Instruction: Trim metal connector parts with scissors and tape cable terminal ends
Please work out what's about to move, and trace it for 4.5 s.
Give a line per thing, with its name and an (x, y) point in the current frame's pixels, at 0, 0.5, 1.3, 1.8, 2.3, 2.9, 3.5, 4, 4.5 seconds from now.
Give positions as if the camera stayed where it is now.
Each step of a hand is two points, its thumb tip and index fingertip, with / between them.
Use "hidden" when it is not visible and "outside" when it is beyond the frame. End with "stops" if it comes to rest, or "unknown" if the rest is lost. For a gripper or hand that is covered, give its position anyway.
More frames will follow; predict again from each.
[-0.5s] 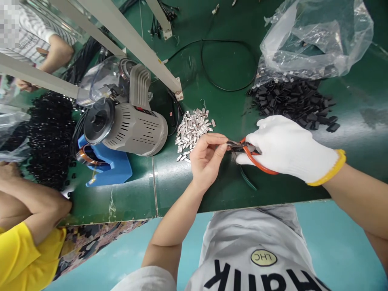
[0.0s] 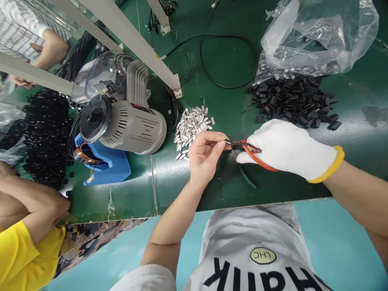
red-handled scissors: (246, 147) (244, 144) (243, 145) (247, 147) (279, 121) (323, 86) outside outside (323, 81)
small metal connector: (226, 141) (223, 138) (223, 138) (223, 139) (214, 131) hidden hidden hidden hidden
black plastic connector shell: (230, 143) (227, 140) (227, 139) (228, 138) (243, 112) hidden hidden hidden hidden
left hand: (227, 144)/(224, 141) (220, 136)/(222, 137) (222, 139)/(222, 135) (220, 141)/(222, 139) (209, 133)/(210, 131) (197, 128)/(199, 124) (332, 23)/(330, 28) (325, 31)/(335, 22) (261, 126)/(249, 122)
right hand: (241, 157)/(265, 154) (242, 149)/(263, 149) (240, 152)/(261, 153) (236, 165)/(265, 165) unknown

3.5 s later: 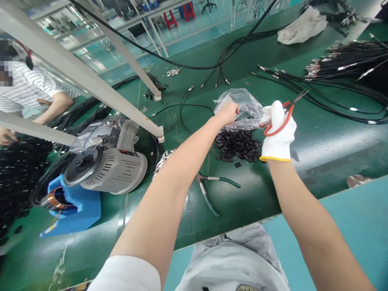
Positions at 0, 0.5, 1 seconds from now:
red-handled scissors: (289, 110) (278, 112) (225, 144)
left hand: (241, 111)/(240, 113) (239, 114)/(240, 112) (197, 168)/(194, 166)
right hand: (277, 103)/(266, 112) (264, 106)/(257, 116) (213, 148)/(218, 150)

